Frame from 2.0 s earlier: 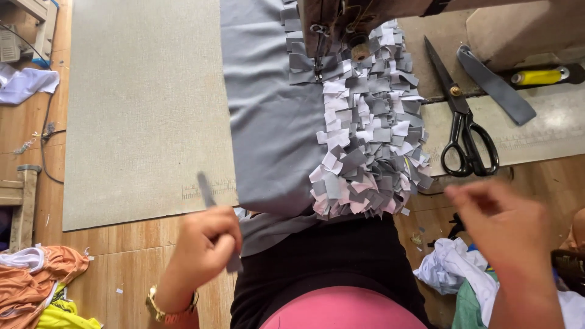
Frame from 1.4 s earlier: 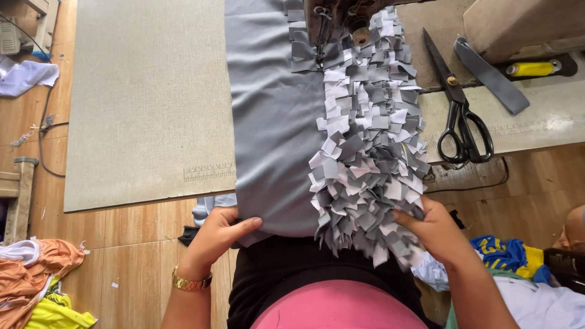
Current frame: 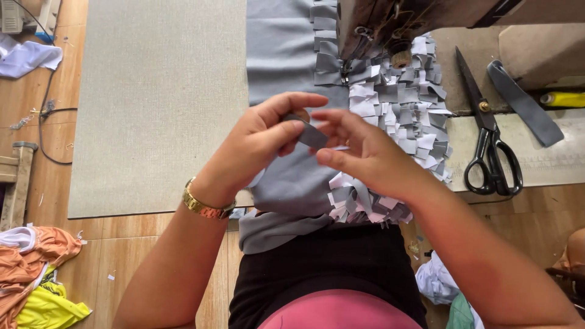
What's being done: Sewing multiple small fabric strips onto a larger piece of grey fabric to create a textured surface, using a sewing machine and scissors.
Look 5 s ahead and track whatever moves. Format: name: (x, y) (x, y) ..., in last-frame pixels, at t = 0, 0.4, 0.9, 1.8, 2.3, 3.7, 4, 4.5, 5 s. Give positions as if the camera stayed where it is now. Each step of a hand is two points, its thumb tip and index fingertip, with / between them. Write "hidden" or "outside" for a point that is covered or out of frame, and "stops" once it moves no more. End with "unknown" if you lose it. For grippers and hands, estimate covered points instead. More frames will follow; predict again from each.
short grey fabric strip: (306, 132) (323, 95) (333, 87) (335, 91) (335, 89) (342, 93) (345, 91) (345, 86) (336, 81)
left hand: (303, 125)/(323, 103) (309, 86)/(312, 76) (318, 83)/(318, 73) (315, 85)/(318, 79) (314, 85)/(316, 81) (322, 120)/(337, 96) (324, 119)/(338, 94) (323, 114)/(337, 89) (324, 109)/(333, 81)
right hand: (320, 156)/(310, 119) (346, 97)/(342, 97) (361, 88)/(364, 90) (365, 88)/(368, 91) (364, 86)/(367, 88) (368, 104)/(355, 98) (366, 102)/(356, 93) (363, 96)/(355, 87) (365, 97)/(359, 85)

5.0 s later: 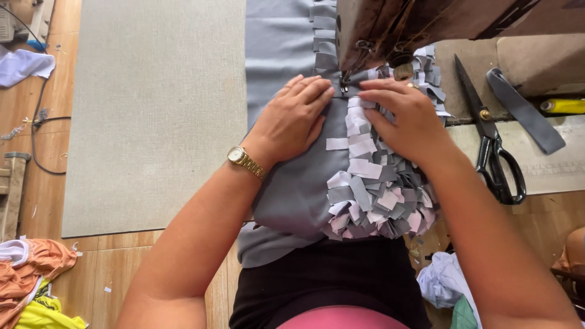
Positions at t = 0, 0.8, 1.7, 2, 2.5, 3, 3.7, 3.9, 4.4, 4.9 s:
large grey fabric with grey and white tufts: (343, 119) (344, 120) (344, 120) (344, 120) (344, 120) (344, 120) (345, 129) (346, 135) (347, 127) (347, 121)
black tailor's scissors: (487, 128) (486, 131) (353, 158) (348, 152) (392, 170) (490, 129) (487, 121) stops
short grey fabric strip: (336, 91) (306, 88) (298, 86) (296, 87) (280, 90) (287, 97) (259, 131) (258, 131) (255, 129) (266, 146)
left hand: (325, 119)/(334, 91) (289, 82)/(299, 82) (277, 81)/(289, 77) (275, 85)/(290, 80) (266, 77)/(280, 73) (276, 97)/(289, 89) (291, 180)/(280, 140) (290, 180)/(278, 139) (292, 179)/(275, 138) (272, 166)/(278, 141)
right hand: (367, 107)/(360, 95) (478, 188)/(499, 172) (407, 172)/(367, 204) (389, 169)/(361, 193) (419, 224)/(410, 218) (478, 174)/(501, 169) (405, 238)/(403, 228) (433, 242)/(436, 247) (285, 196)/(294, 148) (383, 174)/(376, 138)

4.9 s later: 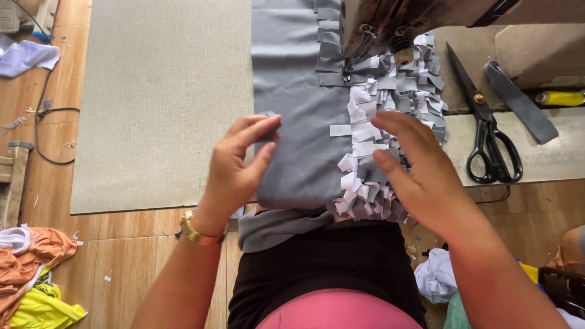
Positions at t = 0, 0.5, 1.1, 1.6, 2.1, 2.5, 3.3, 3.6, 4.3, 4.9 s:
black tailor's scissors: (482, 111) (482, 111) (482, 111) (482, 111) (482, 111) (482, 111) (482, 111) (482, 111) (482, 111) (429, 162)
short grey fabric strip: (268, 124) (304, 134) (335, 78) (331, 87) (287, 89) (287, 89) (284, 87) (282, 81) (320, 77) (305, 76)
left hand: (273, 144)/(280, 120) (263, 135)/(293, 142) (310, 75)/(322, 76) (306, 80)/(314, 68) (333, 108)/(345, 88) (330, 115)/(341, 91) (328, 111)/(341, 88) (327, 106)/(339, 86) (301, 80)/(295, 77) (279, 71)/(281, 61)
right hand: (379, 152)/(373, 119) (319, 140)/(322, 149) (360, 80)/(371, 86) (370, 81)/(380, 72) (356, 107)/(356, 92) (357, 110)/(359, 95) (359, 107)/(362, 95) (357, 102)/(359, 89) (483, 164)/(498, 149) (488, 227)/(454, 203)

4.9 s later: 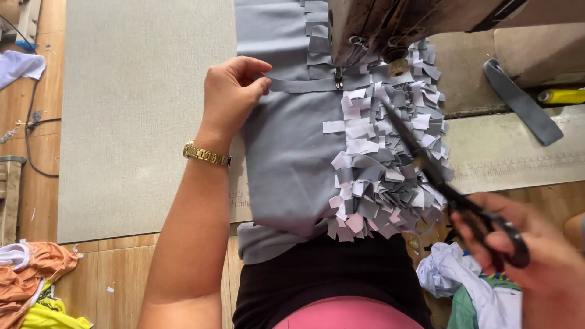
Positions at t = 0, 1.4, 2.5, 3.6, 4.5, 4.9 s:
large grey fabric with grey and white tufts: (341, 110) (341, 110) (350, 124) (342, 115) stops
black tailor's scissors: (431, 172) (347, 148) (484, 112) stops
short grey fabric strip: (297, 86) (270, 83) (279, 112) (273, 114) (276, 145) (305, 152)
left hand: (269, 82)/(271, 72) (270, 87)/(272, 68) (292, 162)/(282, 125) (289, 164)/(279, 128) (284, 151)/(287, 127) (295, 155)/(300, 144)
right hand: (495, 243)/(458, 213) (380, 173)/(364, 190) (308, 184)/(301, 142) (365, 98)/(367, 93) (377, 146)/(363, 121) (314, 154)/(307, 157)

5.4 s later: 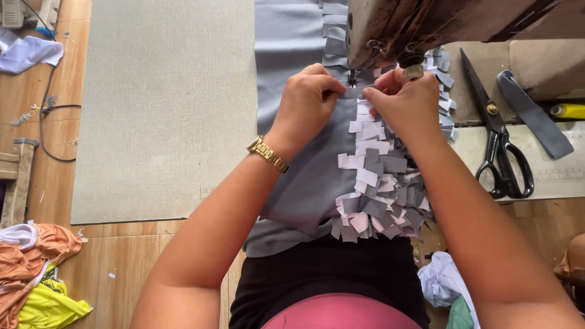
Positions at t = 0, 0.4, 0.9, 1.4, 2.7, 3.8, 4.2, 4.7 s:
large grey fabric with grey and white tufts: (353, 117) (353, 117) (355, 118) (355, 118) (355, 118) (352, 109) (358, 128) (355, 128)
left hand: (335, 93)/(344, 89) (332, 98)/(340, 88) (343, 133)/(347, 100) (343, 135)/(348, 100) (339, 119)/(322, 71) (319, 86)/(299, 51) (269, 180)/(241, 153) (293, 227)/(296, 218)
right hand: (368, 96)/(373, 95) (366, 94)/(379, 84) (363, 125)/(362, 100) (362, 126)/(363, 99) (347, 147)/(360, 114) (369, 160)/(379, 139) (412, 211)/(417, 194) (410, 231)/(413, 222)

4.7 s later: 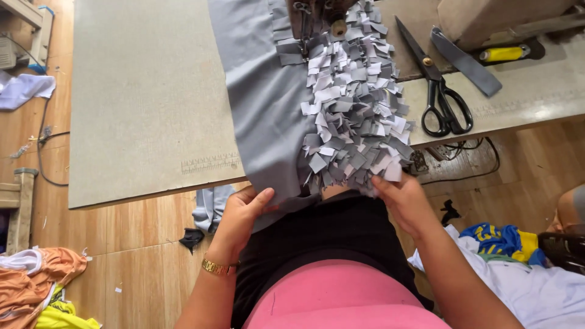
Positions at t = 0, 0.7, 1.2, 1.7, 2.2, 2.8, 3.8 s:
long grey fabric strip: (466, 63) (466, 63) (466, 63) (466, 63) (519, 75) (323, 202) (228, 96)
left hand: (270, 189)/(274, 183) (281, 119)/(265, 83) (293, 59)/(279, 31) (288, 121)/(283, 98) (276, 199)/(290, 187) (272, 202)/(282, 195) (105, 74)/(107, 67)
right hand: (374, 178)/(377, 171) (288, 150)/(283, 116) (333, 133)/(326, 103) (495, 82)/(516, 71) (556, 64)/(550, 62) (369, 204)/(365, 201) (347, 113)/(345, 110)

